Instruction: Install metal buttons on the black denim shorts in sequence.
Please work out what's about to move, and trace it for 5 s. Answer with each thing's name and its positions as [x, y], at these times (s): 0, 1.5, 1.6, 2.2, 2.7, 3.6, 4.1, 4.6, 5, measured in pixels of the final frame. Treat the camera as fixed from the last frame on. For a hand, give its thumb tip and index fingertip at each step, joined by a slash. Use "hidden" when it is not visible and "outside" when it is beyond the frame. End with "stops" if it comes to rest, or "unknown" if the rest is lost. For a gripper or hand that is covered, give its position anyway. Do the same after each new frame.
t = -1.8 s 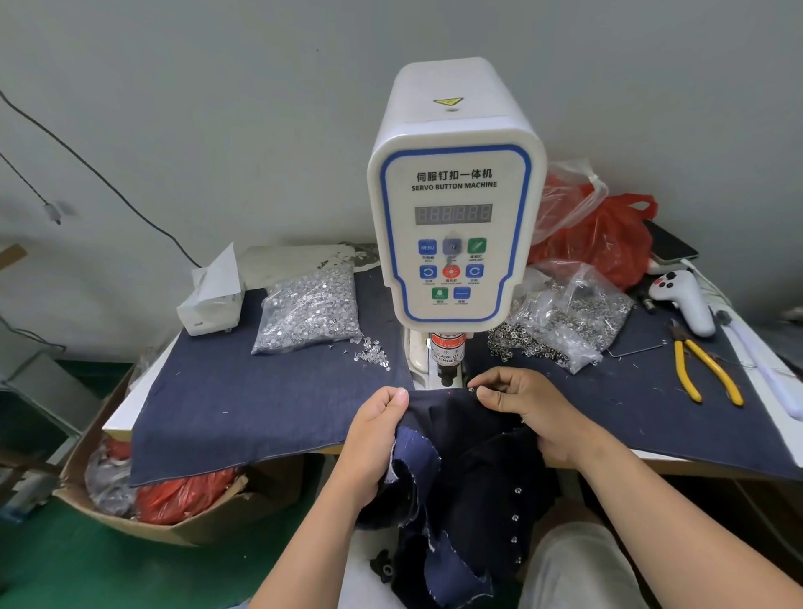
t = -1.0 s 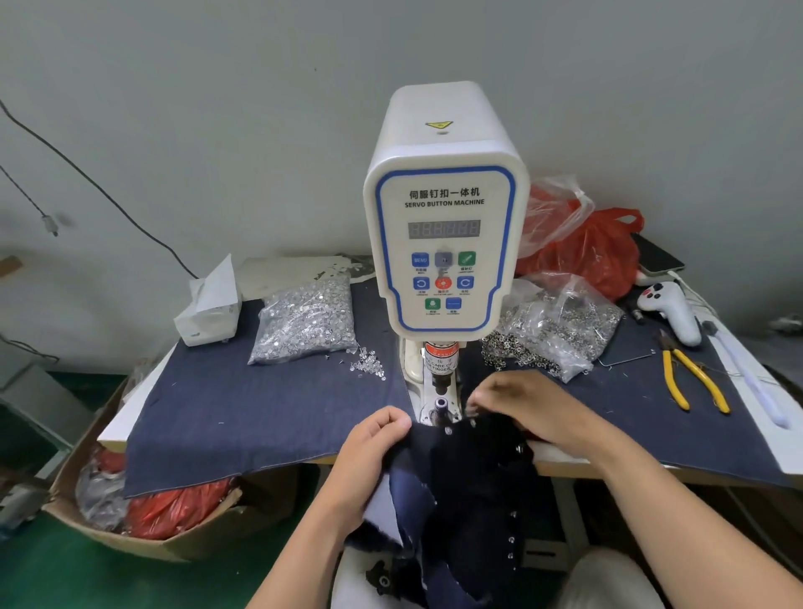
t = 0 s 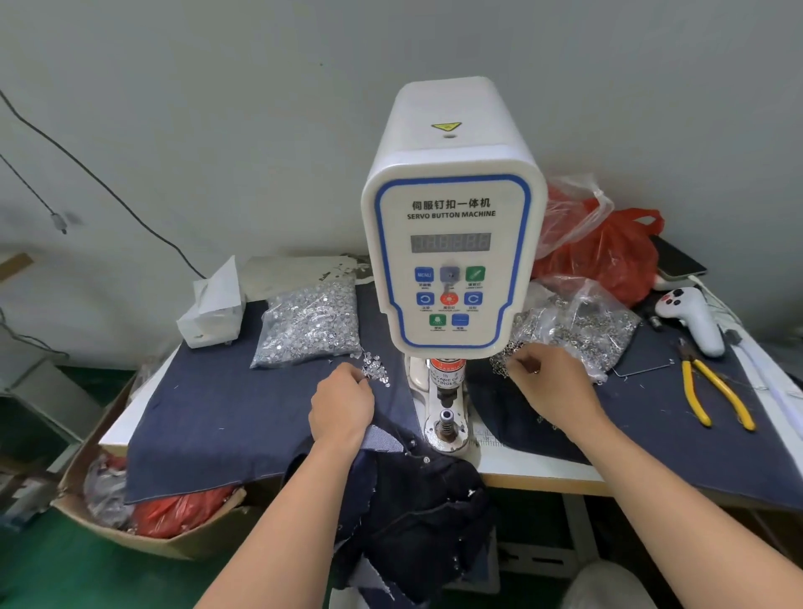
black denim shorts: [408, 515] [429, 539] [429, 539] [429, 539] [429, 539] [429, 564] [444, 560] [452, 537] [460, 517]
metal button cap: [511, 359] [451, 406] [450, 406] hidden hidden hidden hidden hidden hidden
small silver button stud: hidden [433, 411] [439, 410] [448, 412] [448, 417] [448, 417] [448, 417] [448, 417] hidden
left hand: [358, 378]/[360, 377] [430, 409]/[432, 413] [435, 408]/[439, 410] [446, 409]/[451, 411] [422, 400]/[433, 398] [395, 436]/[404, 435] [438, 473]/[441, 468] [439, 467]/[427, 453] [422, 418]/[421, 436]
right hand: [512, 363]/[508, 372] [452, 413]/[444, 416] [457, 412]/[445, 413] [501, 408]/[486, 414] [489, 413]/[479, 417] [444, 514]/[455, 506] [478, 486]/[480, 487] [479, 448]/[502, 457] [480, 413]/[498, 434]

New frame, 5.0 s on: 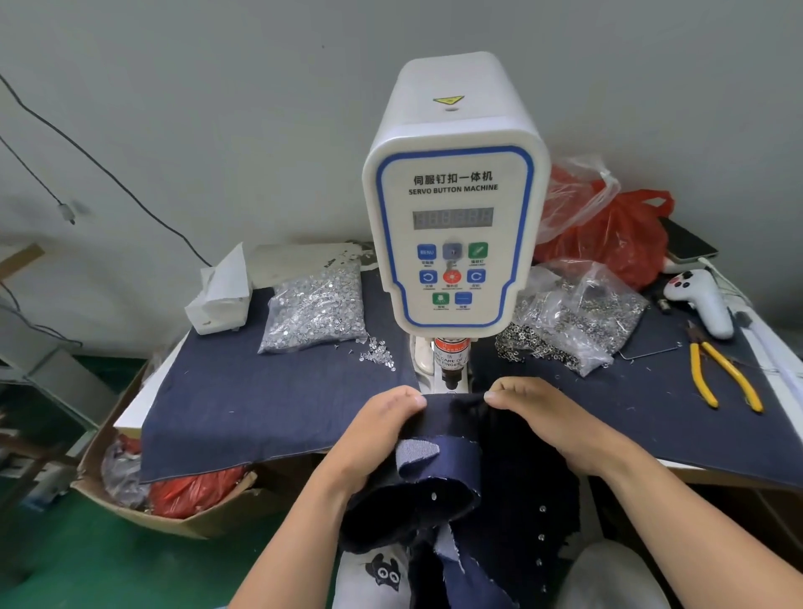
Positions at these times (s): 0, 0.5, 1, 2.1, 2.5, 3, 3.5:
black denim shorts: [464, 496] [469, 495] [470, 497] [474, 497] [475, 497] [469, 512] [480, 560]
metal button cap: hidden hidden hidden hidden [451, 396] [445, 424] [484, 504]
left hand: [426, 400]/[426, 418] [410, 404]/[430, 414] [413, 402]/[428, 406] [415, 402]/[434, 412] [416, 400]/[437, 410] [414, 422]/[427, 405] [430, 474]/[439, 456]
right hand: [484, 394]/[502, 415] [504, 398]/[508, 413] [497, 396]/[511, 411] [500, 397]/[503, 412] [498, 397]/[503, 414] [493, 426]/[482, 418] [493, 475]/[479, 461]

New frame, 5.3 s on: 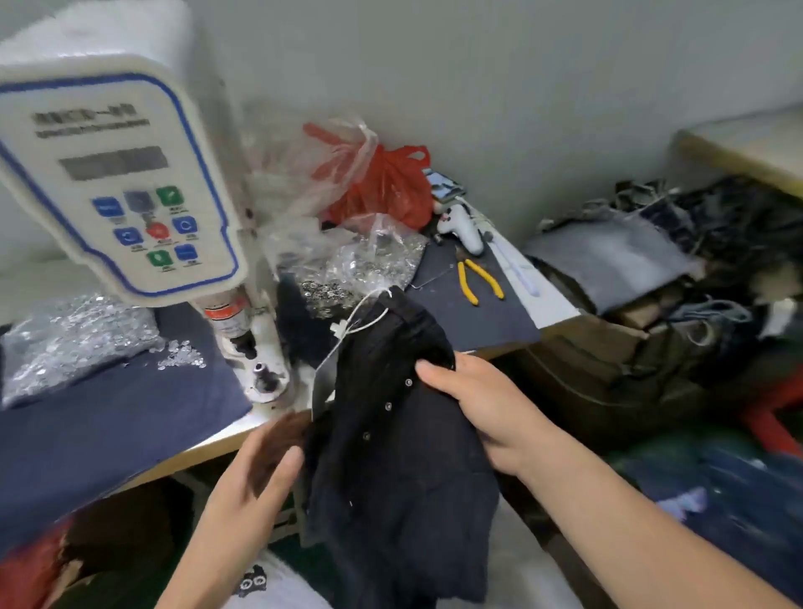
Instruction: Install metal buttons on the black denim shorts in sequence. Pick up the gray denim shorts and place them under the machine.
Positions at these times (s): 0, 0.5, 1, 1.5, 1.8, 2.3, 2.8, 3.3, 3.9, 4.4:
black denim shorts: [399, 458] outside [713, 532] hidden hidden hidden hidden hidden hidden hidden
gray denim shorts: hidden hidden hidden outside outside outside outside [285, 533] [274, 536] [258, 539]
right hand: [416, 367]/[400, 365] outside [491, 480]/[488, 484] outside outside outside outside/[92, 597] [335, 474]/[288, 404] [333, 418]/[313, 391] [341, 431]/[321, 382]

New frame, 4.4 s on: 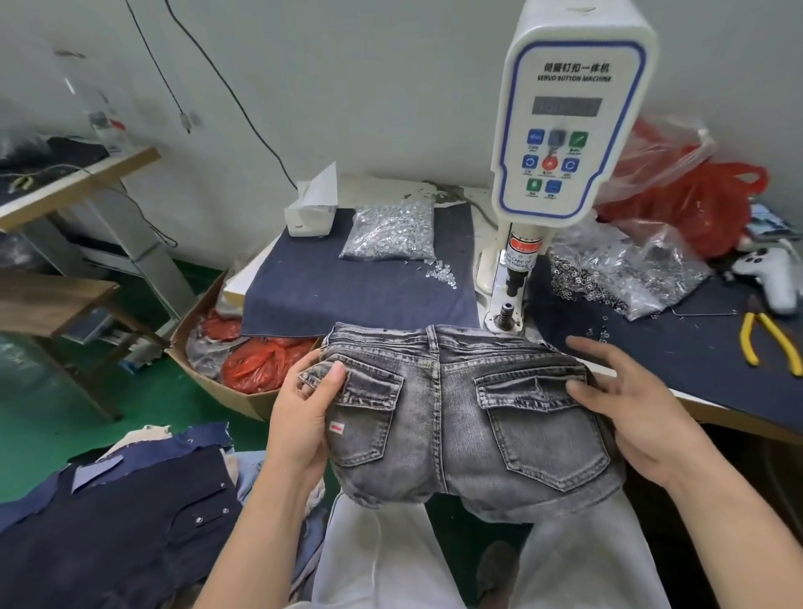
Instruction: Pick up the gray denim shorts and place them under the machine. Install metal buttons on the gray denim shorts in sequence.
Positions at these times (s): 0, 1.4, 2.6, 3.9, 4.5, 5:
gray denim shorts: [464, 421] [459, 447] [462, 434] [505, 435] [429, 381] [430, 379]
left hand: [345, 364]/[331, 348] [406, 379]/[443, 378] [411, 372]/[417, 358] [526, 401]/[514, 401] [443, 277]/[426, 307] [440, 303]/[422, 307]
right hand: [565, 387]/[562, 341] [495, 410]/[487, 388] [527, 366]/[521, 346] [512, 378]/[507, 381] [593, 291]/[600, 301] [607, 292]/[602, 305]

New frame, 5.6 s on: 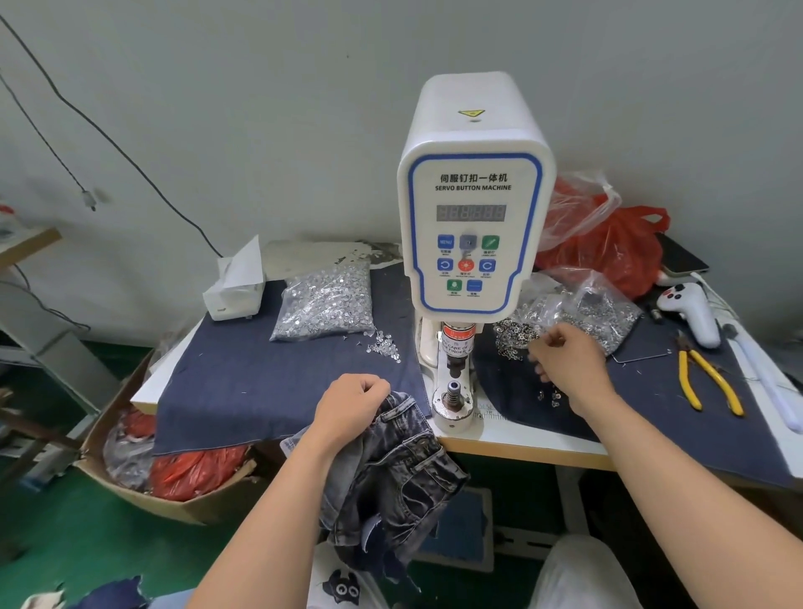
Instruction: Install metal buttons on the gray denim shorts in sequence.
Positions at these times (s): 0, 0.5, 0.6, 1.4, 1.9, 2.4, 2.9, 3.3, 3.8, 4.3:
gray denim shorts: [383, 480] [383, 481] [383, 482] [383, 482] [383, 482] [383, 482] [467, 517] [487, 495] stops
metal button cap: [534, 337] [468, 380] [466, 381] [462, 375] [457, 378] [456, 377] hidden hidden hidden hidden
left hand: [379, 389]/[362, 400] [380, 389]/[362, 403] [379, 390]/[363, 403] [381, 388]/[364, 404] [380, 388]/[363, 403] [383, 387]/[363, 405] [444, 399]/[444, 424] [368, 344]/[362, 338] [361, 344]/[363, 342] [377, 347]/[380, 345]
right hand: [536, 346]/[539, 353] [473, 381]/[469, 383] [469, 382]/[466, 383] [456, 382]/[457, 386] [454, 383]/[454, 388] [461, 380]/[453, 383] [465, 429]/[478, 448] [478, 413]/[521, 426] stops

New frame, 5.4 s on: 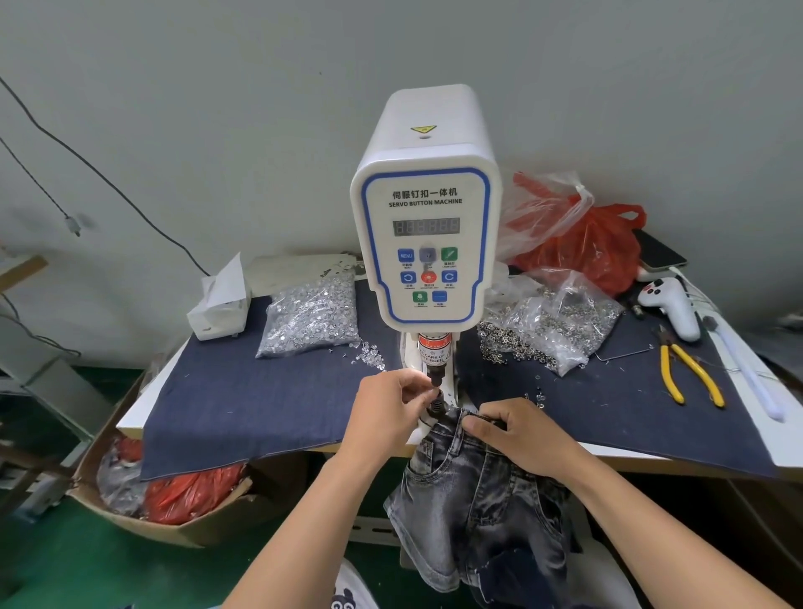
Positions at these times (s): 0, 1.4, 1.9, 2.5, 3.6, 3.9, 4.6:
gray denim shorts: [479, 505] [475, 550] [460, 546] [460, 527] [445, 472] [436, 474] [428, 468]
left hand: [432, 391]/[430, 388] [459, 456]/[476, 415] [437, 436]/[433, 440] [415, 461]/[422, 453] [425, 416]/[406, 431] [375, 415]/[384, 418] [363, 395]/[386, 378]
right hand: [462, 419]/[509, 427] [480, 428]/[460, 442] [470, 485]/[488, 488] [483, 466]/[487, 469] [457, 371]/[455, 387] [454, 376]/[452, 389] [453, 367]/[450, 377]

